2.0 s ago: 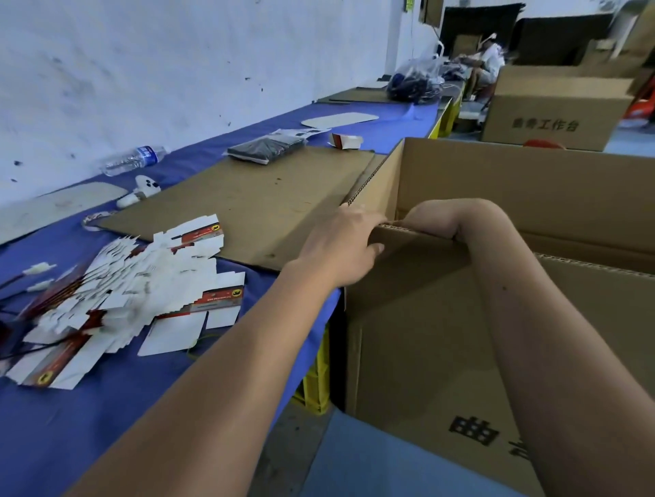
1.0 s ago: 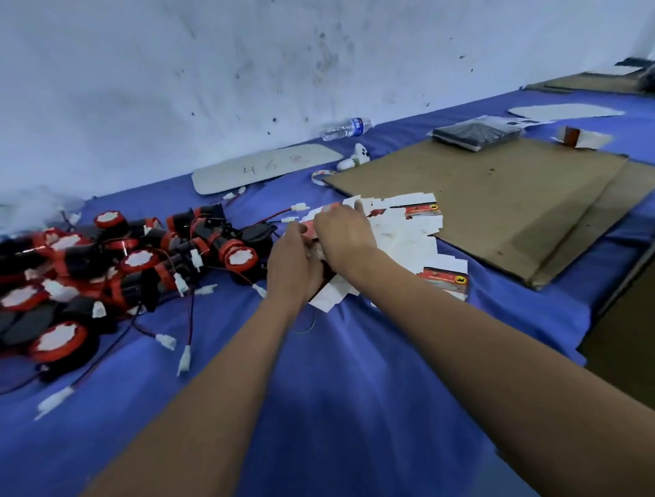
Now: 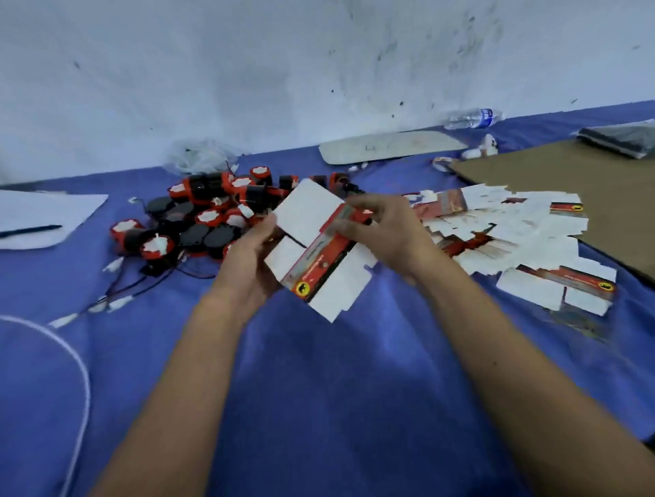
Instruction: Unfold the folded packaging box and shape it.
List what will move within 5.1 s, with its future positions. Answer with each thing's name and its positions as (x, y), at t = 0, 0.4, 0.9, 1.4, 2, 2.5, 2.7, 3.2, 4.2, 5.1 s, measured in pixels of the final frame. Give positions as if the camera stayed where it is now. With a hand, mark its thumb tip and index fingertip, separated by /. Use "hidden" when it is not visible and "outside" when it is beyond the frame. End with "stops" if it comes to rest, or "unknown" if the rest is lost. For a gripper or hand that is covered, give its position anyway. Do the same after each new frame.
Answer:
red and white packaging box: (321, 249) (227, 282) (248, 271) (234, 264) (233, 258) (236, 265) (254, 267) (265, 259) (248, 263) (262, 268)
left hand: (281, 218)/(301, 226) (233, 284)/(237, 273) (278, 320)/(231, 218) (270, 274)/(213, 209) (241, 247)/(233, 221) (242, 269)/(237, 248) (246, 264)/(245, 221) (297, 291)/(266, 225) (268, 271)/(268, 226) (280, 290)/(262, 231)
right hand: (334, 227)/(333, 221) (231, 338)/(250, 232) (268, 247)/(252, 263) (281, 233)/(241, 265) (262, 256)/(253, 239) (236, 287)/(265, 252) (254, 273)/(275, 240) (282, 240)/(283, 240) (265, 255)/(274, 228) (275, 264)/(277, 249)

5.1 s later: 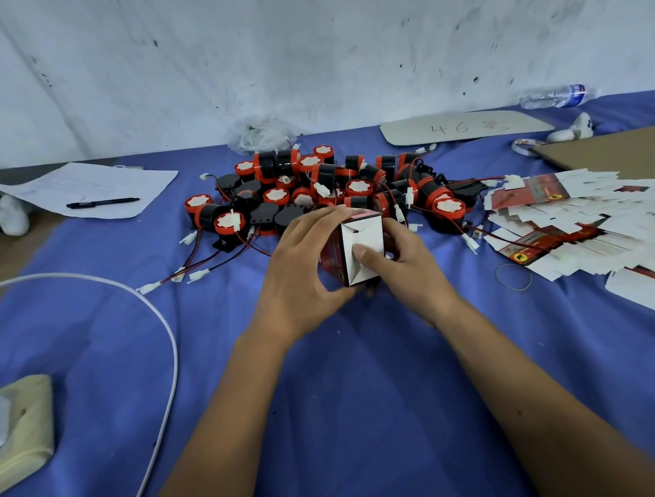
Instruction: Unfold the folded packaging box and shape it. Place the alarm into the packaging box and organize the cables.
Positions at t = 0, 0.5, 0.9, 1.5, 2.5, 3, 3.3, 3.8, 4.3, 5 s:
red and white packaging box: (355, 247) (332, 248) (311, 248) (268, 243) (334, 260) (340, 256) (335, 296) (341, 263) (350, 263) (349, 276)
red and black wired alarm: hidden (357, 210) (357, 210) (386, 253) (448, 186) (432, 176) (318, 254) (340, 265) (346, 266) (352, 268)
left hand: (362, 273)/(348, 209) (332, 236)/(319, 210) (289, 256)/(289, 223) (244, 258)/(231, 234) (305, 264)/(313, 244) (317, 255)/(326, 234) (323, 265)/(334, 246) (332, 260)/(344, 236) (341, 261)/(339, 241) (353, 276)/(344, 255)
right hand: (356, 245)/(356, 229) (333, 284)/(331, 256) (362, 267)/(363, 244) (414, 246)/(401, 248) (445, 189)/(447, 179) (446, 173)/(408, 167) (318, 272)/(312, 227) (353, 264)/(336, 257) (373, 232)/(364, 233) (337, 255)/(346, 242)

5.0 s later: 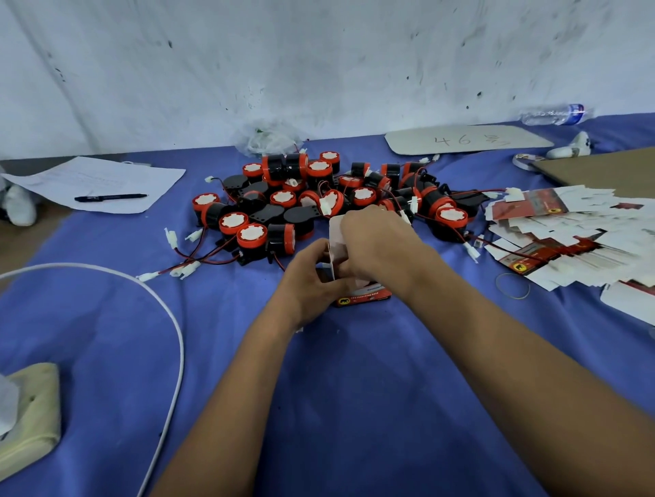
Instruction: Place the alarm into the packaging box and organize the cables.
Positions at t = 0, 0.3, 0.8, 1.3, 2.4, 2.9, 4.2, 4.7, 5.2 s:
red and white packaging box: (354, 279) (354, 284) (362, 268) (348, 272) (351, 232) (348, 283) (383, 271) (368, 271) (353, 283)
red and black wired alarm: (356, 271) (358, 271) (362, 273) hidden hidden hidden (389, 272) hidden hidden
left hand: (358, 279)/(349, 258) (363, 283)/(352, 257) (361, 264)/(350, 250) (355, 265)/(353, 254) (343, 272)/(341, 262) (348, 274)/(346, 266) (370, 257)/(361, 264) (354, 268)/(354, 253) (323, 273)/(351, 265)
right hand: (343, 257)/(353, 245) (350, 252)/(356, 249) (380, 241)/(363, 236) (358, 242)/(357, 236) (353, 252)/(351, 244) (352, 251)/(342, 258) (414, 209)/(399, 224) (377, 261)/(376, 243) (362, 282)/(360, 268)

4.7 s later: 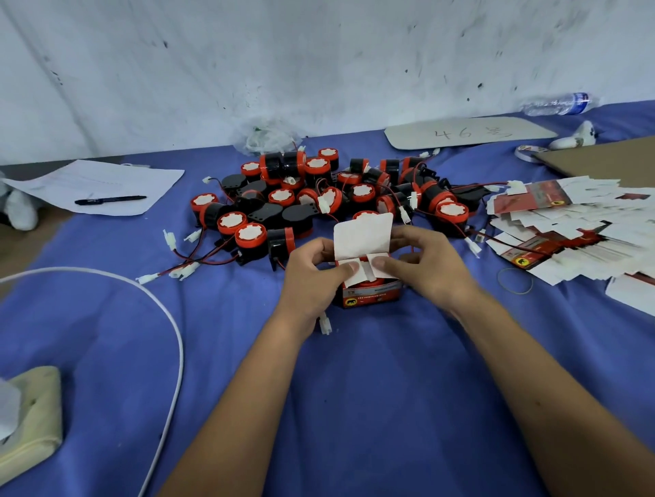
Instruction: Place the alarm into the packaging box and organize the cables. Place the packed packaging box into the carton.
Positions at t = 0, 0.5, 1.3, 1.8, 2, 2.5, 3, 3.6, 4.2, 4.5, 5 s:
red and white packaging box: (366, 268) (352, 280) (351, 279) (351, 276) (352, 271) (352, 265) (353, 267) (357, 265) (358, 264) (534, 217) outside
left hand: (353, 265)/(352, 250) (322, 271)/(349, 262) (349, 304)/(349, 256) (354, 297)/(348, 254) (353, 283)/(345, 256) (346, 266)/(342, 260) (336, 262)/(342, 254) (348, 275)/(352, 261) (341, 276)/(350, 266) (515, 217)/(523, 214) outside
right hand: (376, 258)/(375, 240) (360, 279)/(358, 265) (353, 284)/(345, 259) (355, 277)/(349, 255) (357, 272)/(355, 258) (365, 264)/(364, 256) (369, 261)/(370, 256) (378, 271)/(365, 258) (366, 275)/(376, 272) (552, 217)/(570, 223) outside

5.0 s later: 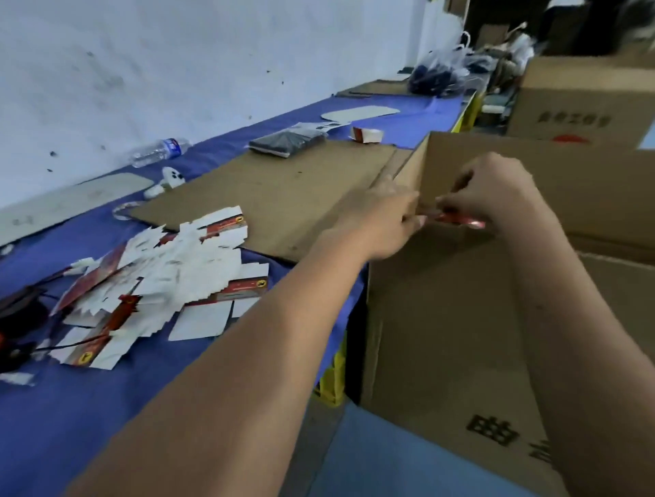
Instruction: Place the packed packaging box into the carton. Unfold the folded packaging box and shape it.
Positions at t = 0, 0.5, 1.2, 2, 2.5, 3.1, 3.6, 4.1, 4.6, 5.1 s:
red and white packaging box: (452, 218) (418, 234) (355, 264) hidden hidden hidden hidden hidden hidden hidden
red and white packaging box: (92, 277) (92, 277) (92, 277) (95, 254) outside outside outside outside outside outside
left hand: (421, 214)/(412, 200) (418, 223)/(400, 227) (359, 282)/(352, 278) (81, 294)/(79, 281) outside outside outside outside outside outside
right hand: (439, 200)/(455, 199) (420, 218)/(429, 231) (351, 241)/(356, 266) (105, 276)/(97, 272) outside outside outside outside outside outside

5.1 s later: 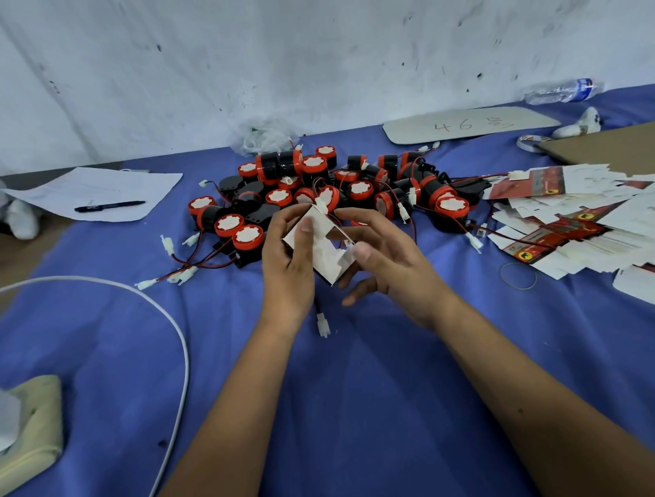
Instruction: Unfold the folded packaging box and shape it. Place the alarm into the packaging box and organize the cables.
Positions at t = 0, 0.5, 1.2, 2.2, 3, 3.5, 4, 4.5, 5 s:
red and white packaging box: (321, 244) (351, 240) (350, 237) (359, 242) (345, 250) (351, 258) (334, 251) (338, 290) (338, 244)
red and black wired alarm: (452, 209) (452, 209) (452, 209) (452, 209) (452, 209) (440, 215) (403, 244) (317, 240) (341, 249)
left hand: (306, 218)/(312, 210) (353, 263)/(353, 197) (355, 247)/(364, 208) (379, 276)/(347, 207) (324, 246)/(318, 224) (327, 274)/(337, 238) (311, 264)/(313, 240) (311, 252)/(321, 236) (322, 238)/(331, 244)
right hand: (350, 243)/(338, 216) (360, 225)/(346, 232) (360, 225)/(338, 236) (365, 238)/(357, 219) (405, 208)/(387, 219) (413, 221)/(453, 207) (385, 255)/(401, 246) (302, 258)/(315, 214) (351, 256)/(347, 235)

